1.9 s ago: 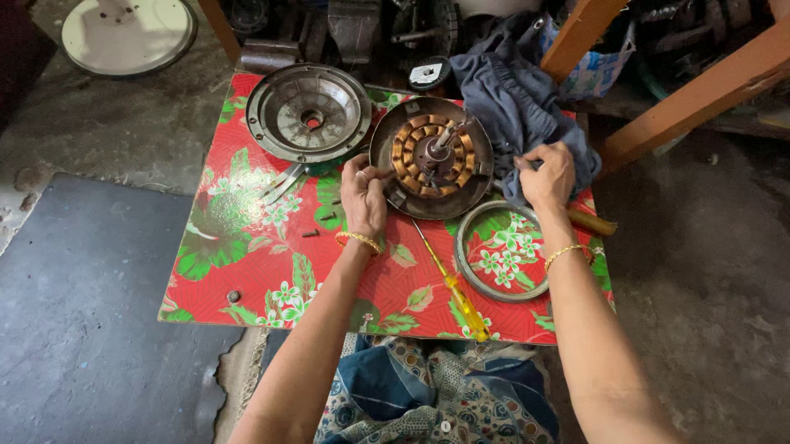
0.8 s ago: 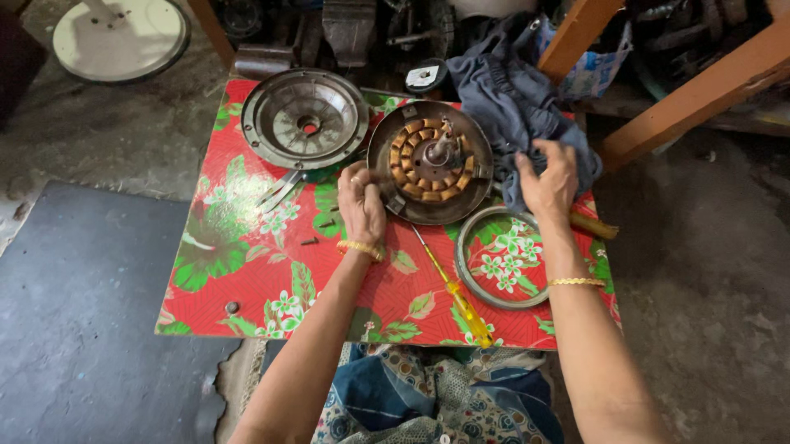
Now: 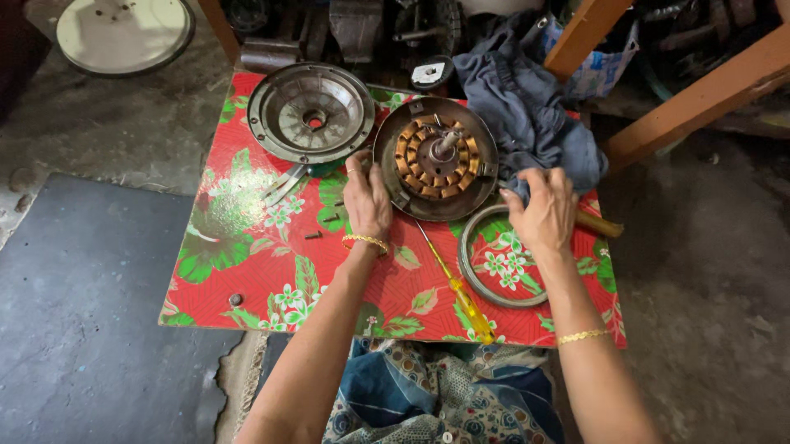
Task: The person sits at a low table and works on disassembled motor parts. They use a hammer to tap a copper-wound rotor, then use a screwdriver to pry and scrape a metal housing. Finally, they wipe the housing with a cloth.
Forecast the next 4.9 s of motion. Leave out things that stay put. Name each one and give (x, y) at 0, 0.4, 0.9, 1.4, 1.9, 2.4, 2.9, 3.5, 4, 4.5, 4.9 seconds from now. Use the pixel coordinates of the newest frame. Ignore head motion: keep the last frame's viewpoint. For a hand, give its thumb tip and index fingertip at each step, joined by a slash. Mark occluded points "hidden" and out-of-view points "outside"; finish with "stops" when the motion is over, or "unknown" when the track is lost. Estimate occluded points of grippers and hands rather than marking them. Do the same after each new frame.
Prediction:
blue-grey cloth: (525, 113) (527, 117) (522, 122) (536, 134) (541, 146) (537, 147) (523, 136) (524, 140) (531, 131) (516, 145) (532, 140)
left hand: (374, 167)/(366, 154) (371, 166)/(369, 155) (374, 165)/(370, 154) (378, 165)/(371, 154) (379, 165)/(371, 152) (380, 166)/(374, 153) (384, 166)/(375, 150) (384, 174)/(379, 152) (385, 174)/(377, 149) (384, 175)/(378, 151) (384, 163)/(383, 139)
right hand: (505, 193)/(524, 179) (601, 142)/(610, 159) (549, 169)/(553, 175) (601, 155)/(616, 153) (584, 208)/(613, 198) (556, 210)/(599, 168) (478, 232)/(457, 184) (475, 227)/(450, 185) (496, 199)/(479, 172) (463, 218)/(445, 194) (493, 209)/(478, 194)

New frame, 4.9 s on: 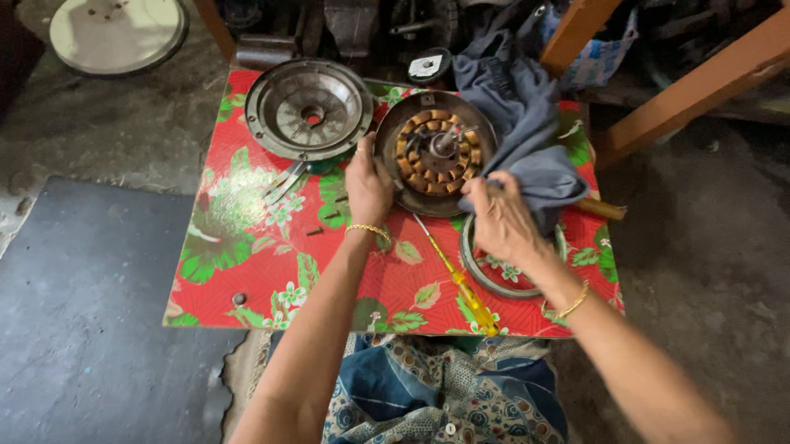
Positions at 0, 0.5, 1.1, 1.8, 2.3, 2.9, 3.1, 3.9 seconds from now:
blue-grey cloth: (522, 130) (527, 120) (517, 125) (518, 113) (520, 106) (530, 125) stops
wooden-handled hammer: (592, 207) (592, 207) (592, 207) (592, 207) (592, 207) (592, 207) (533, 192) (530, 202)
left hand: (375, 157)/(373, 133) (378, 157)/(369, 140) (383, 168)/(368, 155) (385, 163)/(365, 145) (376, 165)/(365, 148) (374, 158)/(361, 142) (367, 142)/(357, 134) (365, 139)/(360, 132)
right hand: (485, 200)/(469, 185) (535, 171)/(537, 141) (482, 197)/(471, 175) (495, 179)/(485, 161) (545, 168)/(530, 152) (529, 200)/(521, 185) (524, 198)/(524, 184) (521, 207)/(517, 191)

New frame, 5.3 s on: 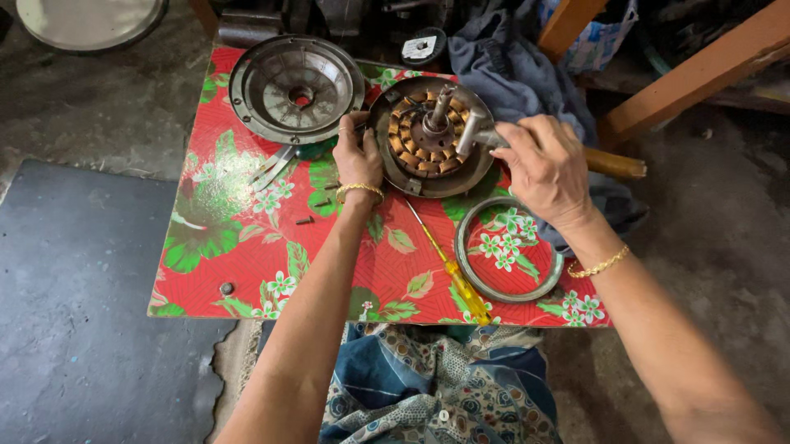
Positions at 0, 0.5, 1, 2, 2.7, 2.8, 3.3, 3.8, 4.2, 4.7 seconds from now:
wooden-handled hammer: (549, 152) (553, 157) (538, 181) (538, 182) (542, 185) (535, 198) (535, 192) (535, 186) (530, 204) (532, 201)
right hand: (497, 152)/(501, 130) (497, 157)/(500, 133) (483, 190)/(473, 171) (486, 175)/(490, 154) (494, 167)/(500, 150) (481, 197)/(478, 178) (482, 195)/(476, 178) (478, 187)/(479, 170) (474, 201)/(473, 178) (478, 202)/(478, 181)

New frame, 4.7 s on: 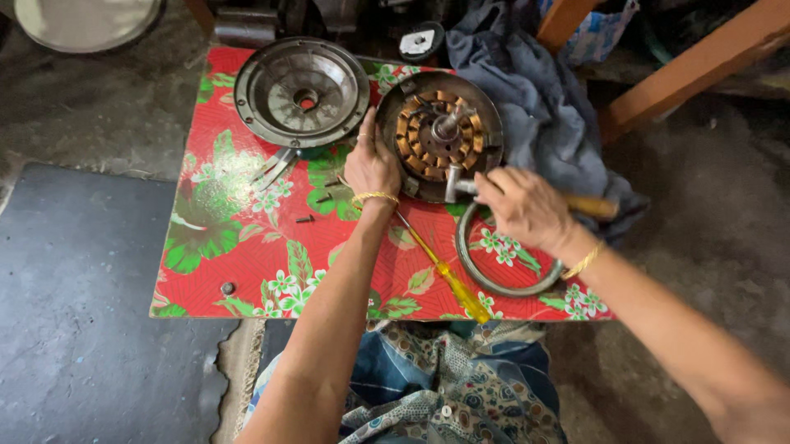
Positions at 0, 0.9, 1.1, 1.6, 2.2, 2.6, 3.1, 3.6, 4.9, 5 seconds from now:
copper-wound rotor in dark metal dish: (438, 137) (438, 140) (438, 143) (433, 144) stops
wooden-handled hammer: (531, 196) (537, 190) (549, 172) (549, 146) (553, 165) stops
left hand: (376, 130)/(370, 108) (377, 131)/(371, 110) (377, 134)/(371, 112) (369, 131)/(364, 112) (359, 129)/(355, 113) (366, 132)/(362, 115) (364, 138)/(362, 120) (365, 133)/(362, 115) (367, 132)/(363, 119) (366, 133)/(364, 122)
right hand: (476, 198)/(476, 176) (490, 206)/(474, 184) (514, 153)/(516, 142) (530, 130)/(535, 125) (525, 136)/(538, 118) (515, 141)/(518, 136) (506, 144)/(518, 131) stops

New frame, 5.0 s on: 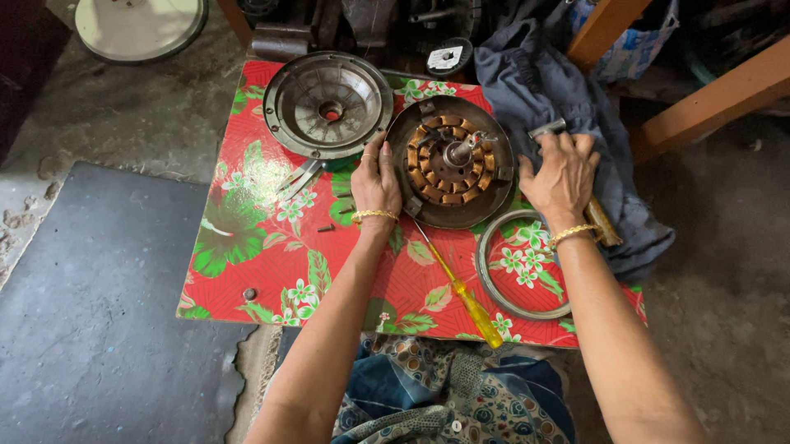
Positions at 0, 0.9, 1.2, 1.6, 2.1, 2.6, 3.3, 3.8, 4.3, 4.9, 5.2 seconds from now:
copper-wound rotor in dark metal dish: (451, 162) (449, 160) (449, 160) (449, 162) (448, 162) (450, 159) (450, 159) (450, 159) (450, 159) (448, 159) (427, 148)
round silver metal housing: (327, 105) (327, 105) (327, 105) (327, 105) (327, 105) (327, 105) (327, 105) (327, 105) (328, 107) (305, 97) (318, 99)
left hand: (384, 147)/(382, 136) (380, 146)/(382, 138) (380, 146)/(383, 139) (380, 147)/(382, 140) (378, 147)/(380, 140) (406, 147)/(390, 123) (408, 140)/(374, 109) (319, 134)/(269, 118) (298, 125)/(291, 135) (283, 149)/(290, 148) (286, 144)/(289, 142)
right hand: (523, 161)/(538, 142) (523, 161)/(535, 157) (526, 163)/(535, 159) (522, 163)/(536, 159) (519, 159)/(536, 157) (523, 157)/(541, 150) (524, 158)/(542, 151) (522, 160)/(539, 154) (518, 148)/(535, 153) (510, 154)/(511, 166) (491, 140)/(489, 145)

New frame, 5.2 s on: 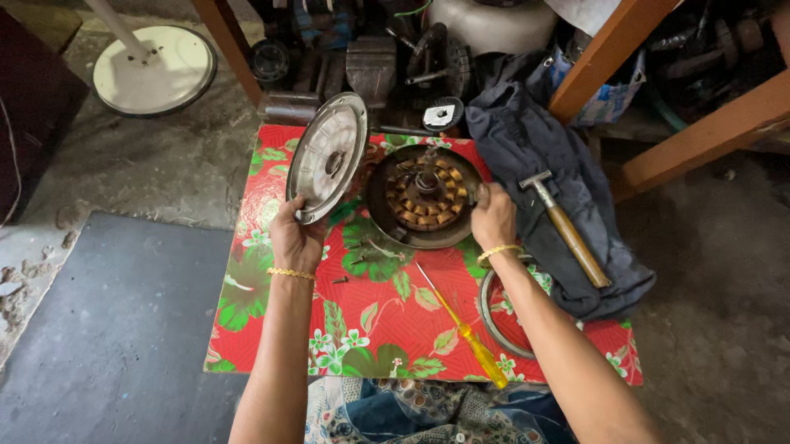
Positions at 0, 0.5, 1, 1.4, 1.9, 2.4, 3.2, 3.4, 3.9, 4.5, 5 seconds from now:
copper-wound rotor in dark metal dish: (426, 196) (442, 166) (396, 177) stops
round silver metal housing: (327, 158) (370, 206) (435, 237) (446, 247) stops
yellow-handled screwdriver: (465, 332) (465, 332) (465, 332) (465, 332) (465, 332) (465, 332) (465, 332) (457, 330) (504, 341) (514, 259) (534, 234)
left hand: (297, 197)/(300, 195) (312, 225)/(295, 195) (393, 252)/(384, 234) (399, 265)/(397, 236) (404, 269)/(405, 236) (403, 269)/(405, 238) (400, 272)/(402, 239) stops
right hand: (484, 186)/(482, 189) (457, 175)/(461, 184) (506, 253)/(510, 246) (513, 275)/(513, 256) (511, 274)/(511, 252) (509, 267)/(512, 254) (478, 298)/(483, 304) (447, 341)/(455, 331) (498, 365)/(480, 364) (487, 269)/(484, 256) (494, 239)/(504, 236)

